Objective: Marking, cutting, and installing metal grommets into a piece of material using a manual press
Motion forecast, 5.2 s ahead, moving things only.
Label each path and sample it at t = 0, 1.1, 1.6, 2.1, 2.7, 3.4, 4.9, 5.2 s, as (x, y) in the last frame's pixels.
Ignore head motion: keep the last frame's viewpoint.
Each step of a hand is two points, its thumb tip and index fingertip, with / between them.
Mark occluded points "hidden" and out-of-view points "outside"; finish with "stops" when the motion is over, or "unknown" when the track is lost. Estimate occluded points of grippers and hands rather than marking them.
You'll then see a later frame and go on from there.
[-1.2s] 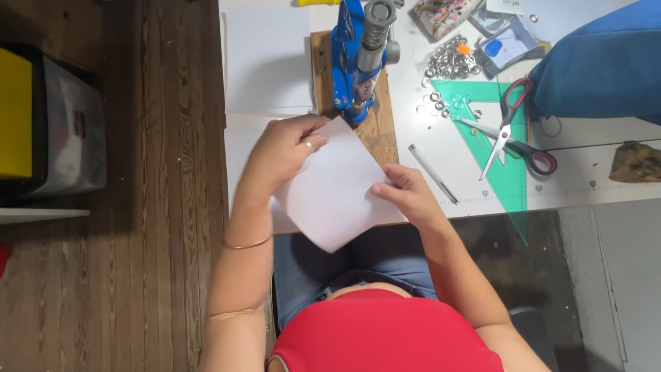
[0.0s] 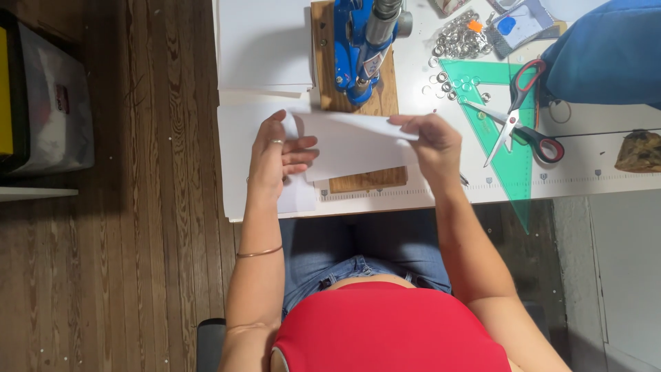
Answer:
white paper sheet: (351, 143) (339, 136) (341, 134) (340, 134) (340, 135) (340, 136) (351, 184) (350, 186)
left hand: (276, 125)/(286, 117) (345, 141)/(354, 132) (356, 144)/(367, 135) (353, 146)/(367, 131) (351, 148)/(366, 129) (350, 149)/(367, 130) (363, 201)/(355, 165) (367, 214)/(372, 175)
right hand: (395, 130)/(403, 134) (396, 132)/(385, 138) (401, 136)/(387, 142) (405, 136)/(390, 142) (401, 139)/(389, 146) (388, 135)/(384, 131) (397, 175)/(400, 156) (395, 181)/(400, 163)

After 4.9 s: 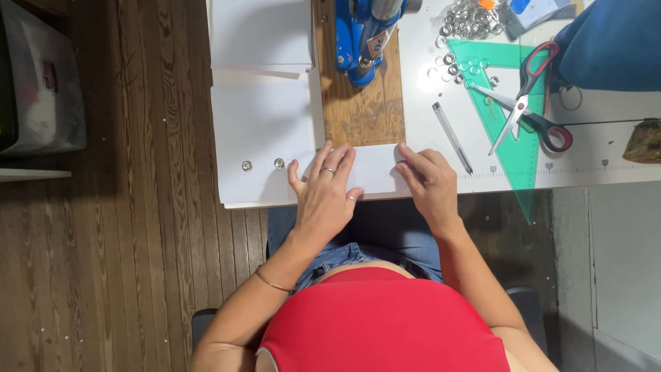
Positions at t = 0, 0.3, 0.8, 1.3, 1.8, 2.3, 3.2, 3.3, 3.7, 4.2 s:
left hand: (360, 191)/(353, 153) (365, 204)/(371, 164) (357, 195)/(374, 165) (354, 192)/(372, 165) stops
right hand: (397, 164)/(400, 144) (395, 171)/(401, 152) (396, 178)/(388, 167) (398, 172)/(392, 168) (397, 173)/(391, 167) (403, 171)/(390, 165) (404, 170)/(392, 165) (404, 169)/(391, 166) (405, 171)/(396, 169) (407, 173)/(399, 172)

